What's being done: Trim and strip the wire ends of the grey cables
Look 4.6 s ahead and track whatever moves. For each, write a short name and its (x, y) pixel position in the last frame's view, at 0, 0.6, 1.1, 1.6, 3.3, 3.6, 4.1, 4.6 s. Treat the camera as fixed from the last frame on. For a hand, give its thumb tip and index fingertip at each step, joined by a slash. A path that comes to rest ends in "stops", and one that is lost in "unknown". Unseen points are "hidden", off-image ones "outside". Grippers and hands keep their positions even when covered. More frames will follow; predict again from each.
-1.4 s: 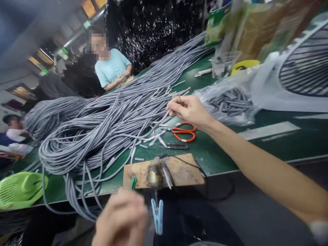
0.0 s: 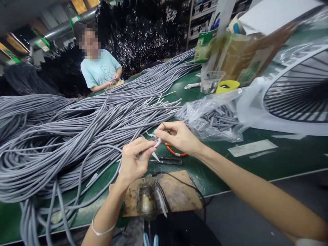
grey cable: (155, 143) (154, 142) (153, 142) (147, 140) (155, 144) (155, 145) (151, 143) (137, 138)
left hand: (154, 146)/(159, 148) (147, 145)/(155, 141) (150, 145)/(156, 145) (144, 140)/(150, 145) (153, 148)/(158, 146) (150, 149)/(157, 146) (150, 144)/(156, 142) (142, 141)/(139, 130)
right hand: (154, 131)/(158, 140) (151, 131)/(167, 148) (153, 135)/(155, 141) (151, 137)/(153, 145) (176, 106)/(171, 121) (153, 141)/(163, 146) (155, 140)/(156, 147) (152, 135)/(153, 128)

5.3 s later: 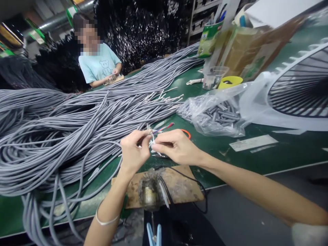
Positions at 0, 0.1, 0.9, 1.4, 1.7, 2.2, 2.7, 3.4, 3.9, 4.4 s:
grey cable: (150, 133) (141, 128) (135, 129) (135, 130) (136, 131) (144, 132) (140, 133) (141, 133) (142, 133) (146, 132)
black thread snips: (171, 156) (171, 156) (156, 142) (141, 127) (147, 130) (158, 125) (160, 122) (164, 121) (162, 122) (161, 122)
white wrapping strip: (153, 131) (153, 132) (146, 125) (144, 121) (147, 123) (166, 146) (192, 177) stops
left hand: (146, 134)/(150, 131) (141, 130)/(143, 130) (131, 129)/(137, 134) (131, 131)/(134, 141) (133, 130)/(137, 140) (146, 133)/(150, 141) (142, 130)/(139, 130) (141, 127)/(144, 137) (145, 131)/(145, 132) (149, 131)/(146, 136)
right hand: (151, 149)/(166, 160) (145, 182)/(156, 193) (165, 141)/(160, 143) (137, 131)/(145, 126) (141, 128)/(147, 130) (143, 126)/(160, 136) (145, 127)/(150, 130) (145, 129)/(149, 130) (150, 132)/(151, 134) (149, 129)/(149, 130)

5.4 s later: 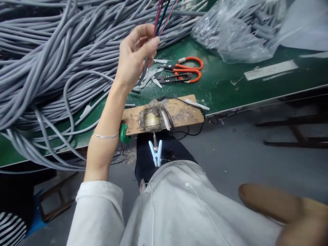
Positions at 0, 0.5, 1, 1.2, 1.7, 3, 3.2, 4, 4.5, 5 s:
grey cable: (154, 40) (154, 39) (154, 34) (154, 26) (155, 25) (156, 28) (164, 31) (172, 33) (171, 22) (167, 33)
orange-handled scissors: (182, 68) (182, 68) (182, 68) (175, 61) (181, 68) (192, 19) outside outside (205, 20) (187, 48)
left hand: (145, 44)/(156, 39) (163, 38)/(152, 36) (164, 35)/(153, 28) (167, 21)/(153, 20) (170, 14)/(158, 23) (169, 12)/(154, 31) (179, 14)/(160, 38) (183, 23)/(174, 36) (175, 23)/(158, 31) (161, 43)/(154, 18)

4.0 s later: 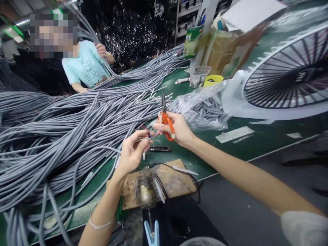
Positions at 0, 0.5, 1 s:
orange-handled scissors: (166, 120) (164, 134) (160, 142)
left hand: (152, 139)/(151, 137) (149, 135)/(141, 135) (144, 138)/(138, 130)
right hand: (152, 128)/(164, 124) (151, 141)/(162, 136) (155, 142)/(159, 144)

